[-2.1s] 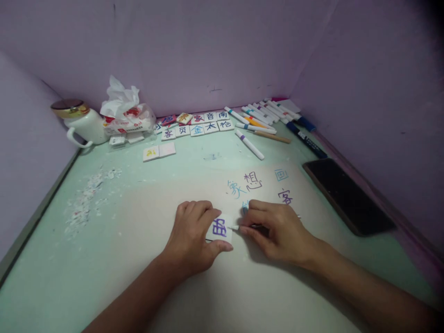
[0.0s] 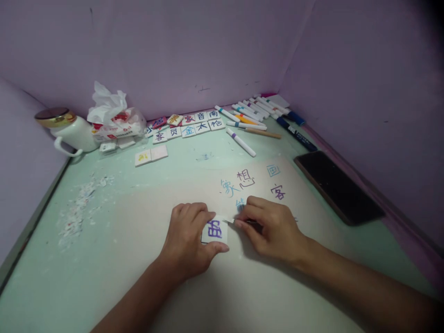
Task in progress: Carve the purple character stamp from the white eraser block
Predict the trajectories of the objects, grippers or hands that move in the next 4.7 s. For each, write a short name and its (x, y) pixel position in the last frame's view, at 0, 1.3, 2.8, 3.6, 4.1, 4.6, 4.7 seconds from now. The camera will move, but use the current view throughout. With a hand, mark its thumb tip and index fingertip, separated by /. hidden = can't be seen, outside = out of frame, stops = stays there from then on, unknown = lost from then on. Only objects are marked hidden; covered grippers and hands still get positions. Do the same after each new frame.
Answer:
white eraser block with purple character: (215, 229) (215, 230) (215, 231) (212, 222) (215, 228) (210, 220) (208, 218)
silver craft knife: (237, 220) (234, 221) (233, 221) (246, 209) (250, 201) (240, 202) (238, 202)
left hand: (228, 244)/(214, 217) (227, 242)/(216, 218) (224, 244)/(216, 218) (215, 235)/(212, 210) (205, 247)/(224, 238) (201, 236)/(207, 208) (205, 236)/(205, 206)
right hand: (239, 222)/(241, 226) (239, 221)/(244, 229) (238, 223)/(243, 230) (249, 209)/(248, 213) (252, 200)/(253, 206) (244, 201)/(243, 207) (242, 201)/(243, 206)

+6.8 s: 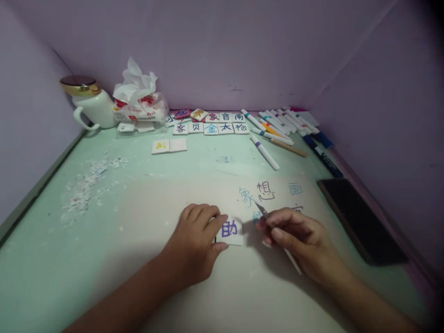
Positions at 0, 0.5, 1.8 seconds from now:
silver craft knife: (276, 232) (292, 238) (285, 219)
right hand: (269, 229)/(266, 223) (288, 219)/(278, 204) (255, 221)/(249, 227)

